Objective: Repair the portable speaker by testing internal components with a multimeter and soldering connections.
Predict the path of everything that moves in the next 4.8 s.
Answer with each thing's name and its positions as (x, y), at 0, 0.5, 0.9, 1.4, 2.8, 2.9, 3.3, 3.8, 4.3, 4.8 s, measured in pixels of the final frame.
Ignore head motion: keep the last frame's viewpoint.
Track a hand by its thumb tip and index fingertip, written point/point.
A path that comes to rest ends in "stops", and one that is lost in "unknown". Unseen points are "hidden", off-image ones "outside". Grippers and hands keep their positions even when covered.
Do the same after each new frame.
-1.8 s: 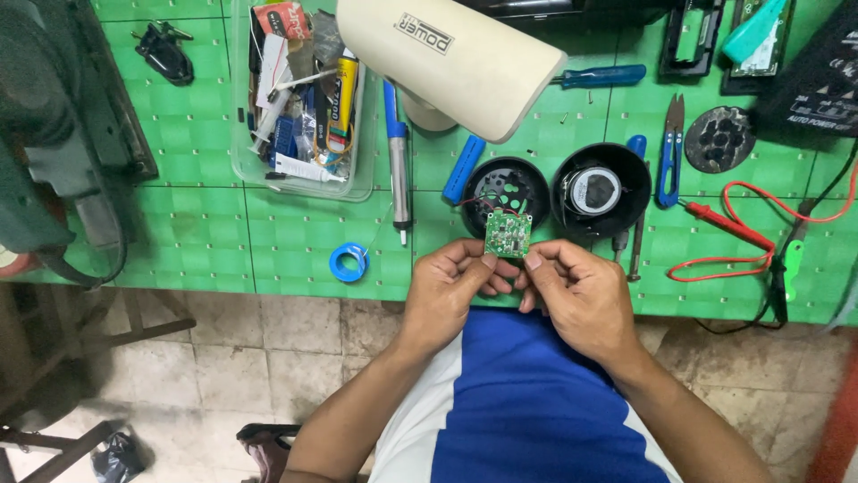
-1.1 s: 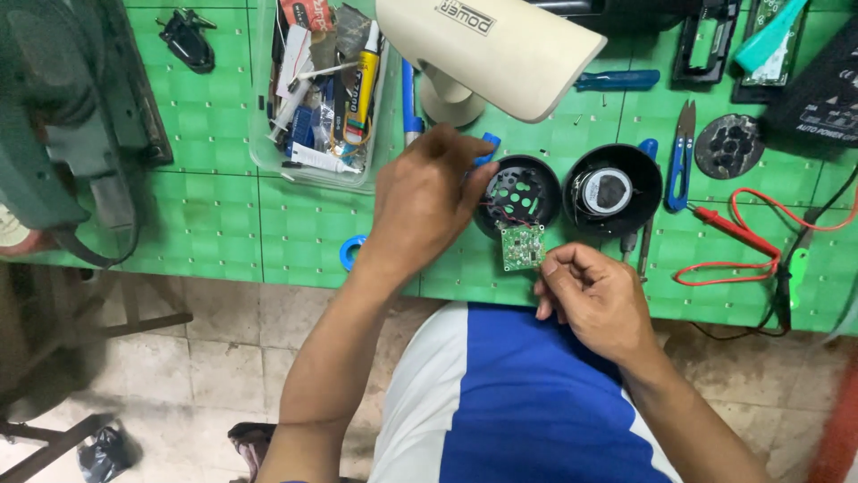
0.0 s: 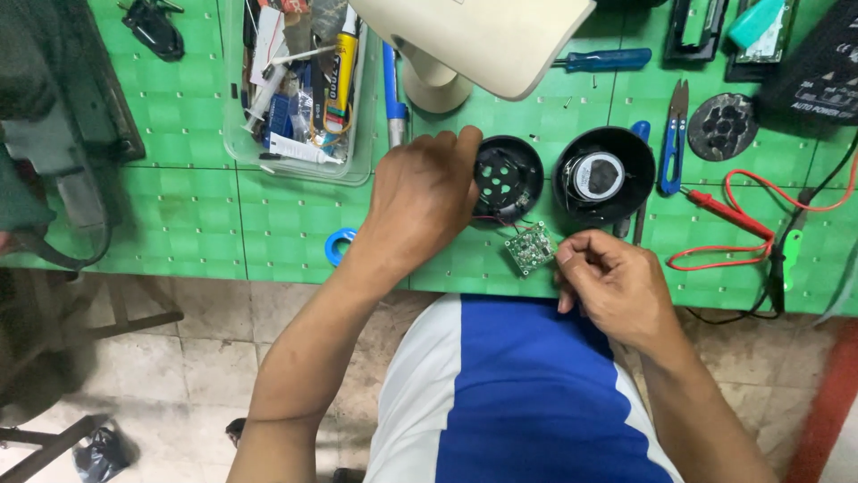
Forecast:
black speaker housing with driver: (605, 176) (605, 176) (605, 176) (605, 176) (605, 176) (605, 176) (602, 162) (605, 154) stops
left hand: (462, 179)/(464, 157) (462, 173)/(471, 128) (463, 172)/(472, 140) (470, 223)/(467, 221) (513, 241)/(516, 231) (512, 239)/(515, 228) (516, 236)/(517, 226) (520, 236)/(520, 234) (512, 237)/(515, 228) (513, 237)/(504, 222)
right hand: (561, 256)/(553, 262) (562, 260)/(555, 272) (564, 257)/(557, 271) (564, 254)/(555, 264) (568, 253)/(557, 240) (579, 247)/(568, 231) (606, 211)/(588, 237) (606, 210)/(589, 226) (573, 238)/(563, 224) (572, 238)/(562, 223)

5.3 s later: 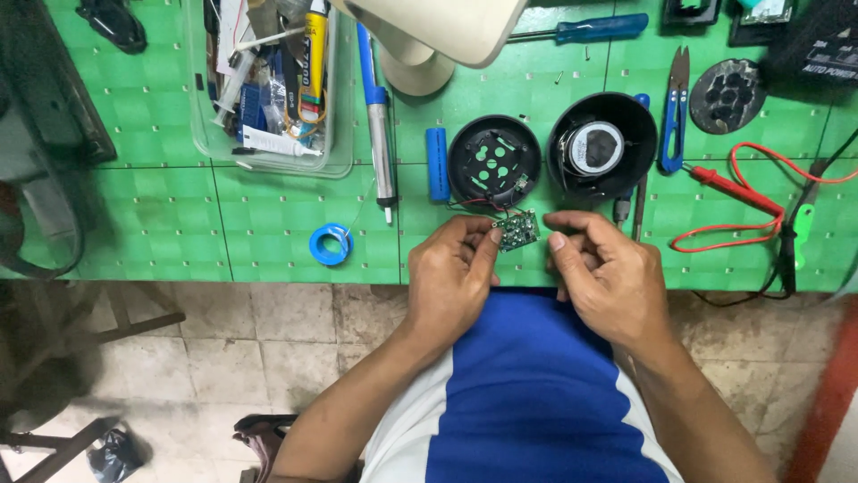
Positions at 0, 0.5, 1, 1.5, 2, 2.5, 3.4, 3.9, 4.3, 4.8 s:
black perforated speaker cap: (493, 161) (493, 161) (493, 161) (493, 161) (493, 161) (501, 169) (510, 177) (506, 179) (511, 176) (516, 178)
left hand: (497, 232)/(496, 228) (493, 230)/(501, 243) (496, 236)/(501, 244) (504, 242)/(492, 242) (463, 219)/(436, 174) (480, 214)/(459, 151) (460, 223)/(462, 173) (457, 220)/(456, 172) (462, 218)/(460, 164) (472, 220)/(471, 161)
right hand: (561, 236)/(551, 219) (557, 239)/(544, 224) (557, 241)/(547, 228) (566, 241)/(554, 225) (560, 245)/(557, 198) (553, 258)/(553, 192) (553, 259)/(554, 188) (554, 259)/(553, 193) (557, 261)/(557, 194) (558, 265)/(559, 196)

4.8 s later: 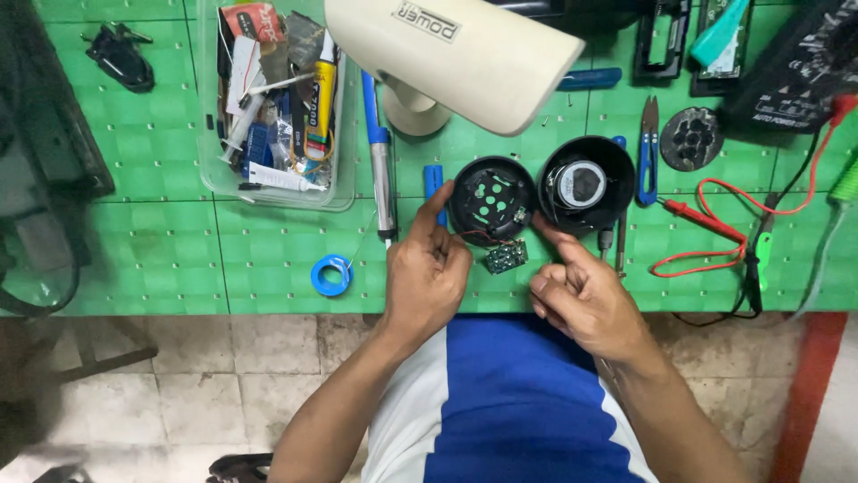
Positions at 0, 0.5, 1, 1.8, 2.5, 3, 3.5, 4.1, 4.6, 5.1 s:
small green circuit board: (505, 256) (505, 256) (489, 260) (489, 249) (491, 234) (493, 220) (495, 215) stops
black perforated speaker cap: (492, 200) (474, 194) stops
black speaker housing with driver: (586, 184) (586, 184) (586, 184) (586, 184) (564, 162) (565, 154) (565, 154) (565, 154) (565, 145) (574, 146)
left hand: (452, 239)/(450, 185) (465, 273)/(465, 263) (470, 268)/(464, 261) (470, 249)/(477, 255) (469, 237)/(480, 249) (469, 229)/(486, 243) stops
right hand: (533, 280)/(531, 217) (544, 295)/(538, 229) (561, 308)/(548, 274) (555, 289)/(547, 251) (545, 251)/(534, 222) (510, 241)/(499, 247) (513, 235)/(501, 237) (524, 239)/(511, 229) (538, 223)/(529, 202) (539, 229)/(531, 201)

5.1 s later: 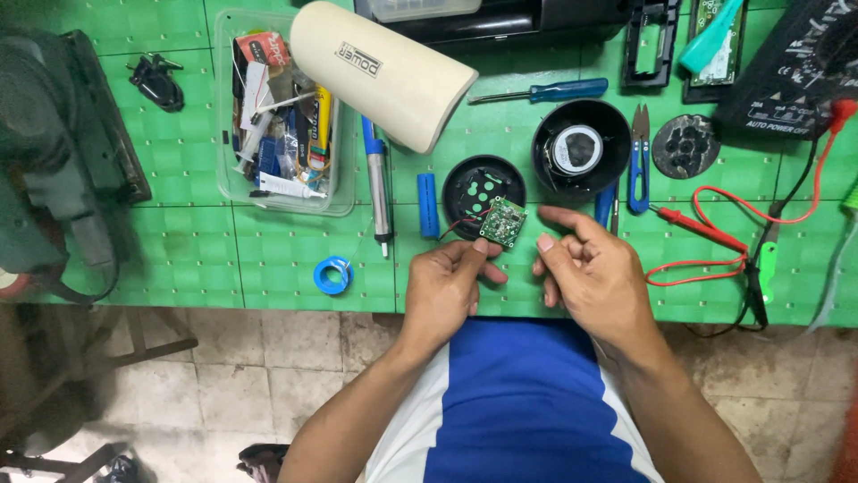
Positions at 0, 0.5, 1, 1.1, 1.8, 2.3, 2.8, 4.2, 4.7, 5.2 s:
green-handled soldering iron: (853, 197) (853, 197) (853, 197) (853, 197) (853, 197) outside outside outside hidden hidden
left hand: (482, 241)/(498, 250) (454, 307)/(453, 315) (448, 300)/(448, 307) (449, 301)/(448, 307) (456, 304)/(454, 313) (466, 311)/(463, 313) (475, 305)/(473, 308) (496, 306)/(491, 312) (472, 329)/(466, 325) (364, 257)/(354, 247)
right hand: (547, 239)/(541, 211) (611, 297)/(600, 285) (594, 302)/(585, 290) (593, 302)/(585, 291) outside outside outside outside unknown

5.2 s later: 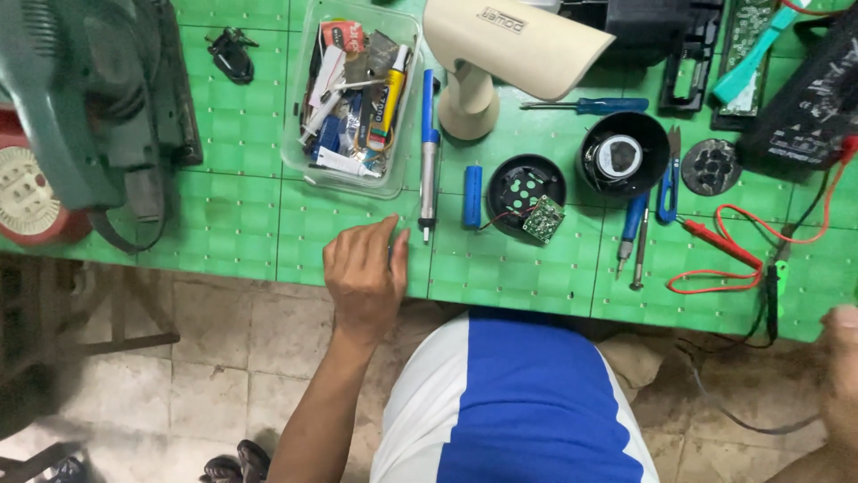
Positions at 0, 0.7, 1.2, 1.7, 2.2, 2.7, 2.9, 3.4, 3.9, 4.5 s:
green-handled soldering iron: hidden (769, 307) (651, 301) (643, 287) (646, 291) (649, 291) (640, 294) (630, 290) (625, 290) (620, 292)
blue solder wire spool: hidden hidden (412, 265) (486, 258) (472, 259) (476, 261) (479, 259) (481, 258) (484, 257) (489, 258)
left hand: (403, 229)/(396, 218) (371, 232)/(366, 229) (435, 240)/(428, 241) (513, 236)/(506, 242) (509, 229)/(503, 240) (515, 233)/(507, 239) (513, 232)/(505, 241) (513, 229)/(506, 244) (520, 227)/(512, 244) (522, 228)/(515, 241)
right hand: (846, 314)/(823, 327) (782, 327)/(784, 306) (670, 323)/(671, 309) (660, 309)/(660, 296) (673, 303)/(648, 329) (676, 300)/(642, 327) (665, 308)/(650, 304) (650, 309)/(647, 296) (646, 310)/(644, 297) (640, 310)/(640, 297)

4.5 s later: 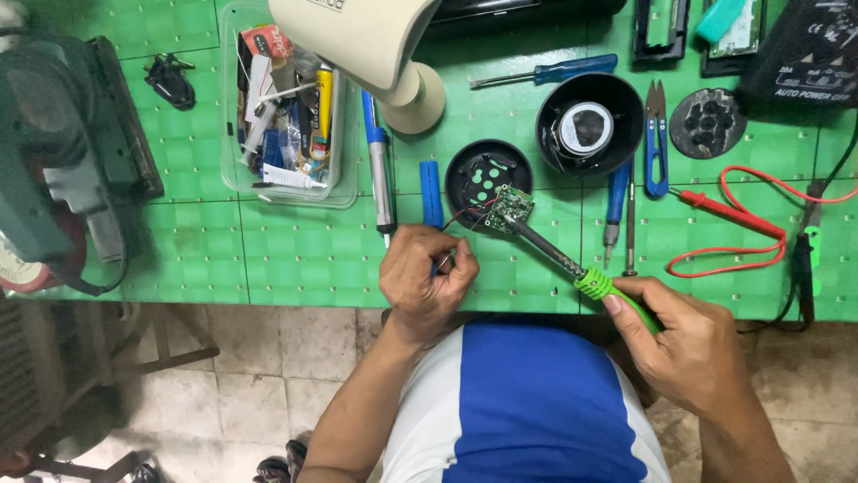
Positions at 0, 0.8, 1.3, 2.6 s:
right hand: (614, 301)/(615, 286) (619, 299)/(619, 285) (619, 301)/(617, 287) (624, 302)/(606, 305)

